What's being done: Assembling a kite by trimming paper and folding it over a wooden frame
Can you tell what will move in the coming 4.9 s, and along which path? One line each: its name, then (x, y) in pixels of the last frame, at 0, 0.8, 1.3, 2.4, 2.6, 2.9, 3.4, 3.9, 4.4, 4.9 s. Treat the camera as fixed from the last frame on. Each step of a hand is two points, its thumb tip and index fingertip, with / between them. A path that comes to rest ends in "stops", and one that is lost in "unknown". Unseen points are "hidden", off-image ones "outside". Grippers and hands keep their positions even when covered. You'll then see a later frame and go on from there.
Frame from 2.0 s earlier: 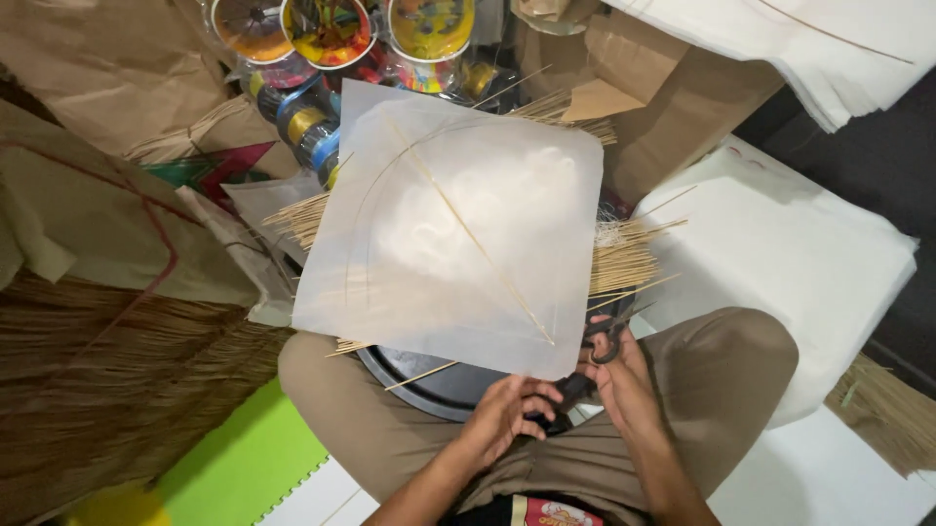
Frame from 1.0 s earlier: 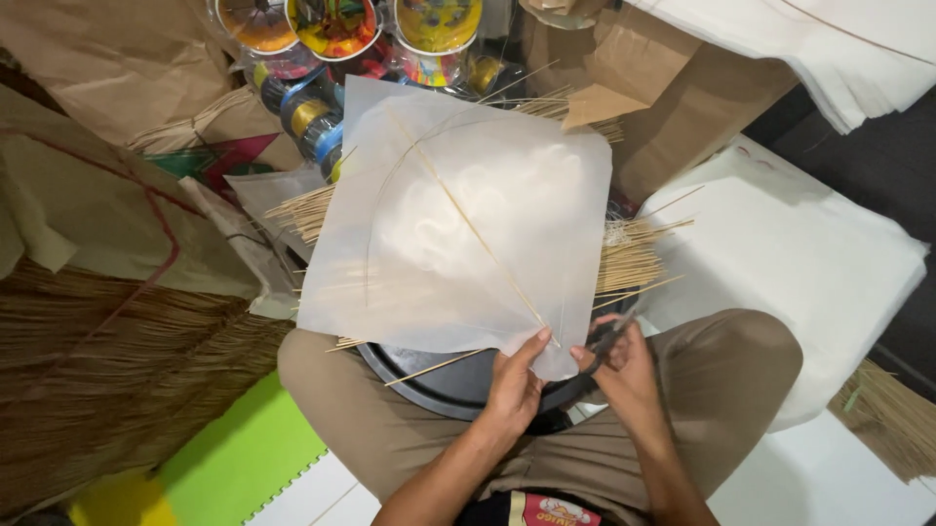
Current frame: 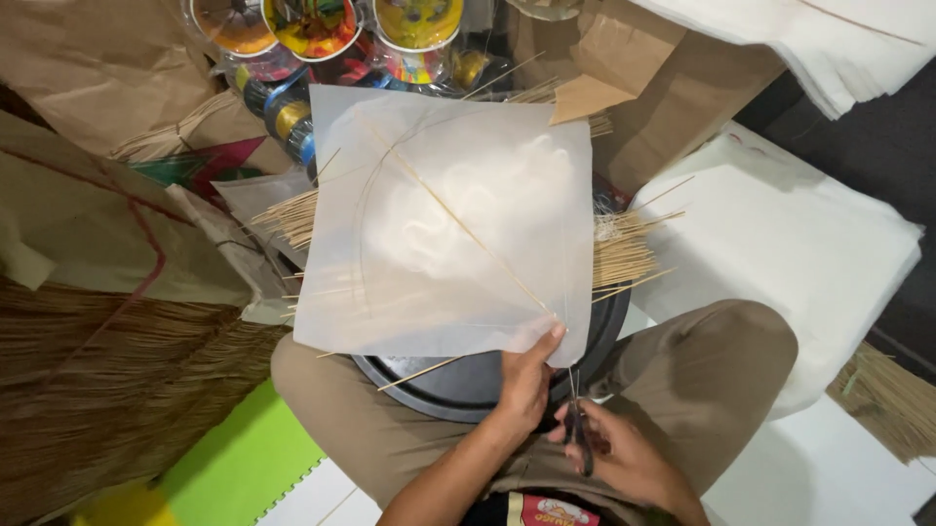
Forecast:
black-handled scissors: (576, 421) (575, 396) (578, 395) (644, 303) (617, 268) (595, 282) (605, 294) (605, 294) (605, 294) hidden
left hand: (557, 335)/(558, 322) (569, 346)/(564, 336) (569, 355)/(568, 362) (549, 345)/(546, 322) (542, 347)/(537, 323) (542, 348)/(535, 321) (546, 353)/(546, 351) (562, 430)/(567, 424) (552, 377)/(554, 322) (550, 359)/(552, 317)
right hand: (569, 452)/(557, 421) (562, 422)/(558, 400) (564, 419)/(558, 397) (631, 329)/(663, 300) (613, 304)/(637, 299) (598, 296)/(609, 295) (560, 340)/(547, 337) (558, 341)/(552, 342) (562, 336)/(563, 346) (569, 335)/(571, 348)

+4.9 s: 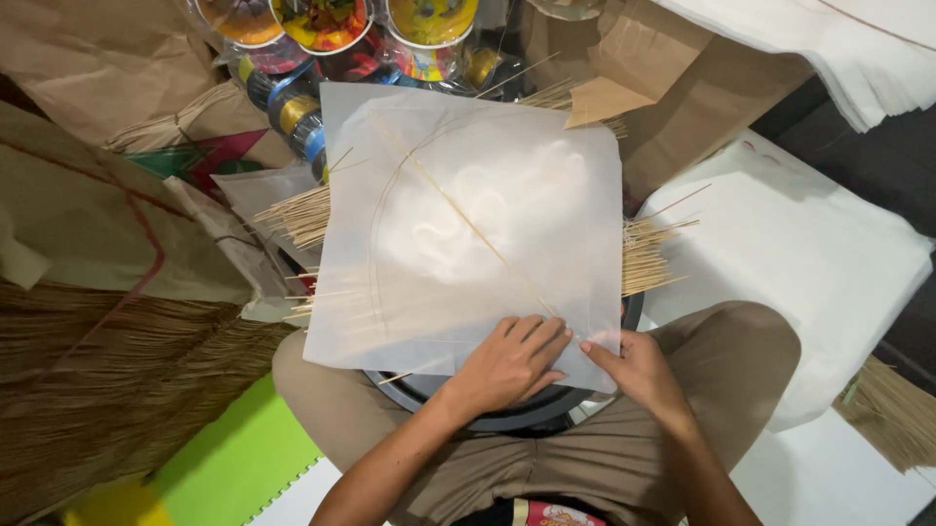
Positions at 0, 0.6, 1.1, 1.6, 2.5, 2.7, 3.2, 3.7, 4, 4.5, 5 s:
left hand: (566, 372)/(569, 329) (569, 379)/(570, 335) (572, 384)/(572, 336) (573, 380)/(572, 336) (566, 380)/(560, 310) (566, 382)/(561, 314) (559, 357)/(555, 298) (342, 107)/(346, 66) (348, 124)/(345, 108) (320, 136)/(321, 122) (334, 131)/(330, 126)
right hand: (584, 346)/(584, 360) (587, 347)/(586, 356) (585, 340)/(584, 350) (597, 339)/(592, 358) (591, 343)/(595, 359) (595, 343)/(597, 361) (594, 342)/(595, 356) (595, 339)/(596, 345) (600, 338)/(603, 346) (612, 282)/(620, 293) (620, 283)/(632, 285)

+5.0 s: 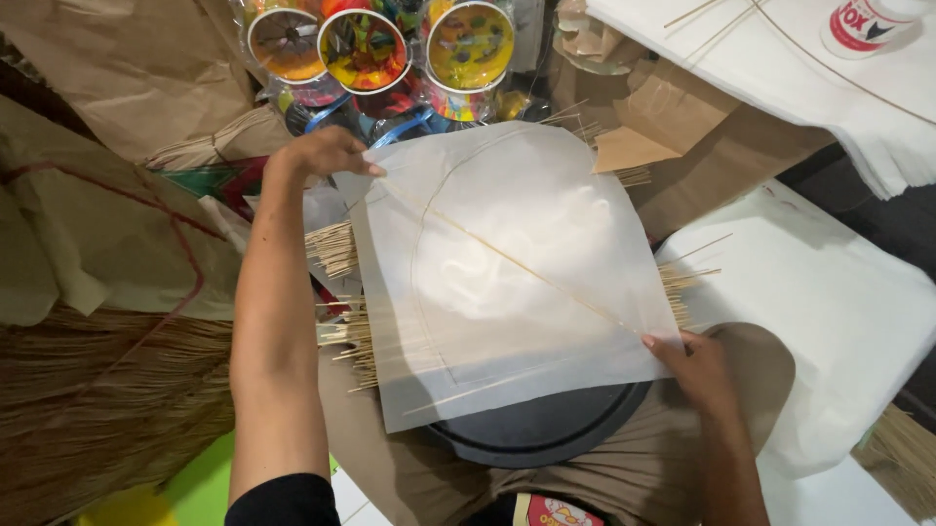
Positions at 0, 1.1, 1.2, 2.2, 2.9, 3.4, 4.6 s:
right hand: (647, 338)/(658, 339) (655, 351)/(654, 352) (655, 352)/(654, 356) (654, 353)/(656, 352) (652, 352)/(654, 356) (643, 355)/(646, 362) (611, 346)/(623, 304)

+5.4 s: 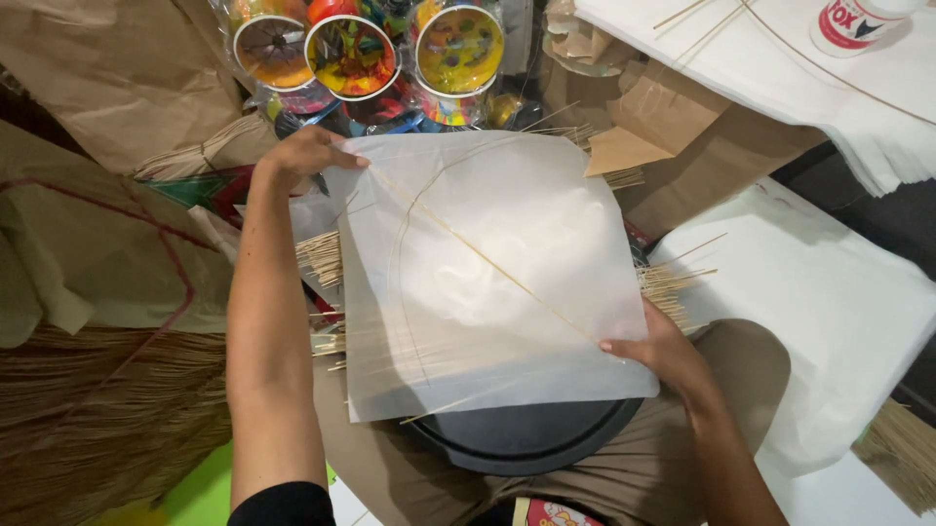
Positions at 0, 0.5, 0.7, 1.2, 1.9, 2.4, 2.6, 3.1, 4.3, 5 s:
translucent white kite paper on bamboo frame: (486, 272) (490, 276) (490, 275) (492, 271) (493, 276) (496, 277) (496, 281) (493, 287) (492, 289) (504, 313)
left hand: (359, 165)/(355, 157) (362, 166)/(354, 158) (373, 167)/(361, 150) (374, 162)/(364, 139) (390, 167)/(396, 157) (471, 250)/(467, 250) (511, 284)/(504, 283) (623, 452)/(622, 354) (620, 400)/(607, 395) (605, 466)/(609, 449)
right hand: (600, 349)/(615, 300) (611, 357)/(625, 316) (608, 356)/(623, 316) (613, 349)/(636, 303) (580, 299)/(581, 309) (632, 283)/(623, 277) (669, 271)/(671, 271) (661, 309)/(652, 278) (611, 361)/(618, 364) (688, 361)/(684, 326)

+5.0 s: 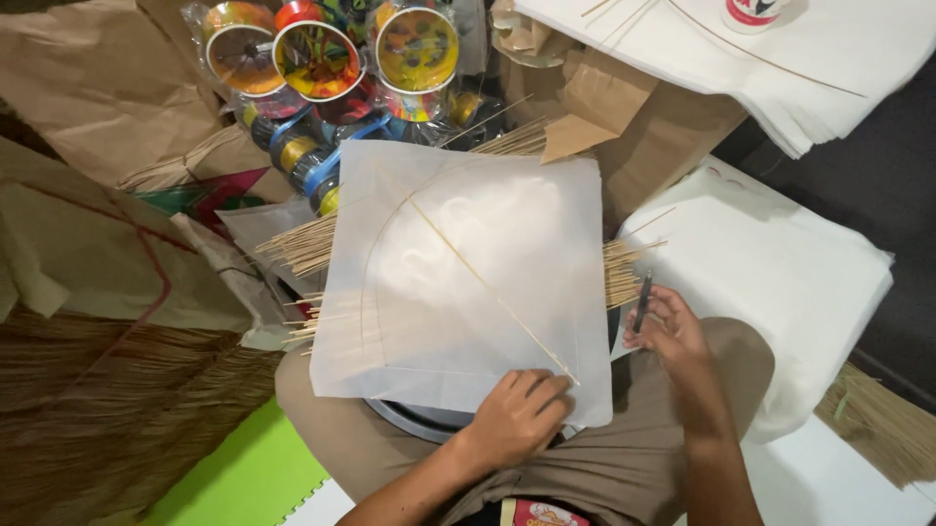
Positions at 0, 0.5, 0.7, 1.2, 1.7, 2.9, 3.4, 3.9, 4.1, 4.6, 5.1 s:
translucent white kite paper on bamboo frame: (465, 281) (473, 296) (478, 285) (483, 277) (479, 278) (448, 250) (446, 252) (437, 256) stops
black-handled scissors: (642, 304) (633, 287) (662, 297) (654, 358) (641, 342) (583, 321) (587, 319) (582, 329) (585, 339) (588, 355) (589, 381)
left hand: (563, 416)/(566, 399) (568, 435)/(571, 422) (575, 419)/(581, 405) (606, 378)/(606, 369) (461, 176)/(458, 150) (412, 140)/(392, 140) (483, 144)/(480, 96) (557, 306)/(550, 249) (565, 353)/(562, 288) (540, 361)/(561, 323) (542, 355)/(556, 326)
right hand: (640, 318)/(638, 289) (619, 306)/(623, 283) (647, 322)/(652, 287) (640, 375)/(637, 341) (625, 357)/(621, 329) (572, 338)/(572, 314) (573, 338)/(580, 312) (572, 349)/(567, 329) (578, 354)/(585, 332) (581, 365)/(576, 342) (586, 404)/(572, 376)

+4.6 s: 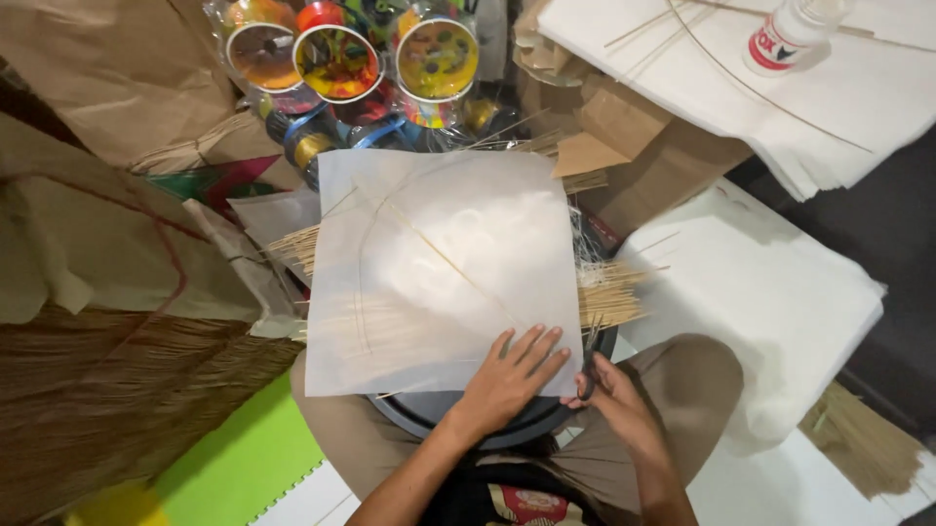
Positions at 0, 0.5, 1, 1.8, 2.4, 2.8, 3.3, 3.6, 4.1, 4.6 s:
black-handled scissors: (588, 373) (588, 401) (577, 428) (578, 410) stops
left hand: (541, 382)/(565, 346) (544, 377)/(560, 349) (543, 368)/(559, 342) (554, 381)/(566, 362) (556, 382)/(565, 367) (559, 384)/(564, 370) stops
right hand: (580, 383)/(577, 358) (584, 425)/(571, 394) (577, 453)/(559, 423) (577, 434)/(561, 410) (574, 433)/(559, 414) (577, 429)/(562, 417) (579, 432)/(564, 418) (580, 431)/(565, 421) stops

